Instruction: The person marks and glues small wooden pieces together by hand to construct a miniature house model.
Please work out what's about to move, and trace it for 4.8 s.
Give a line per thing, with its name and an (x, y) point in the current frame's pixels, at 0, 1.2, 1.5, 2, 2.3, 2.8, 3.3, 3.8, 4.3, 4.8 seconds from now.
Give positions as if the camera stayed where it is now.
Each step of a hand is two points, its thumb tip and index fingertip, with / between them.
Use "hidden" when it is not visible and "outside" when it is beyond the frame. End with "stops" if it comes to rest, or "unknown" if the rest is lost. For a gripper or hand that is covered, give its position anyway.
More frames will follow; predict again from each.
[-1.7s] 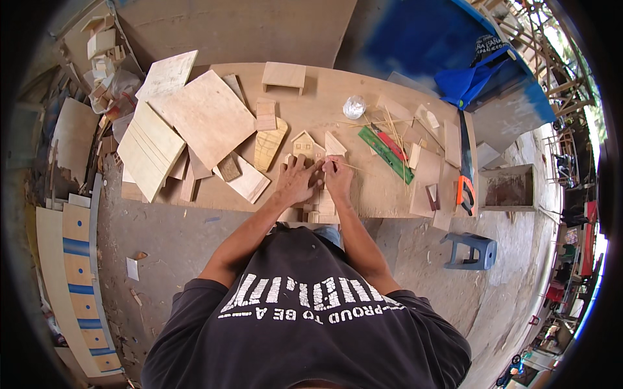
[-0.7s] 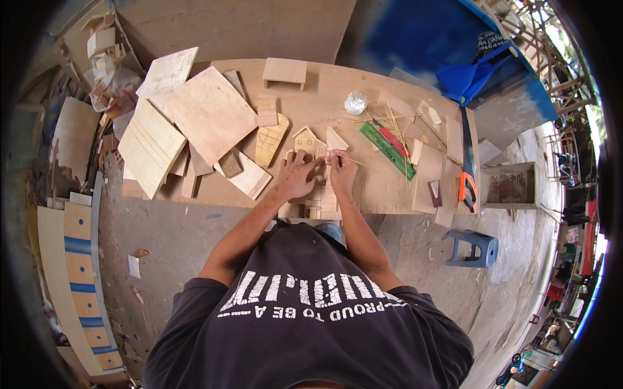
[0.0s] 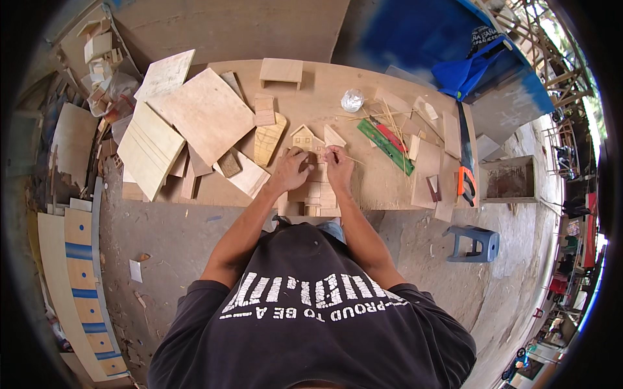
thin bamboo stick: (347, 157) (359, 164) (354, 164) (358, 167) (335, 178) hidden hidden hidden hidden (351, 166)
short red pencil: (336, 158) hidden hidden hidden hidden hidden hidden hidden hidden (347, 190)
left hand: (309, 168)/(308, 156) (262, 218)/(269, 224) (307, 238)/(308, 240) (307, 240)/(303, 241) (328, 187)/(324, 186) (321, 178)/(320, 175) (320, 177)/(322, 168) (319, 175)/(320, 170) (319, 175)/(320, 174) (313, 162)/(315, 159)
right hand: (329, 150)/(328, 148) (362, 186)/(365, 185) (357, 185)/(360, 184) (357, 185)/(358, 181) (334, 203)/(334, 198) (324, 199)/(325, 191) (323, 197)/(325, 194) (322, 199)/(324, 195) (324, 200)/(325, 193) (344, 187)/(346, 187)

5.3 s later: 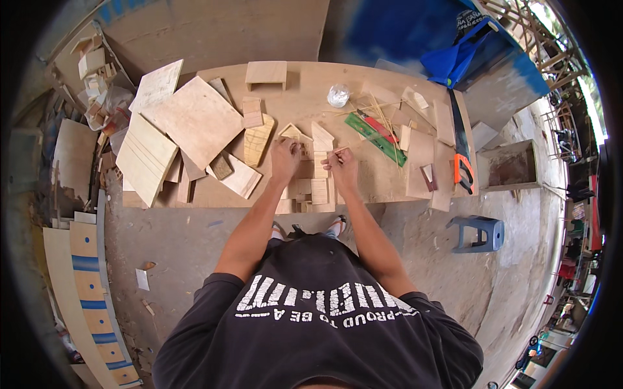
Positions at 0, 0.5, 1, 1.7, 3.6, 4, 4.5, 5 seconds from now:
thin bamboo stick: (336, 152) hidden hidden (271, 149) stops
short red pencil: (339, 159) hidden hidden (319, 178) stops
left hand: (297, 147)/(299, 142) (305, 155)/(310, 159) (291, 149)/(290, 149) (301, 145)/(301, 145) (295, 150)/(294, 148) (300, 147)/(300, 145) stops
right hand: (330, 154)/(330, 155) (312, 160)/(313, 156) (298, 181)/(296, 167) (316, 175)/(316, 163) stops

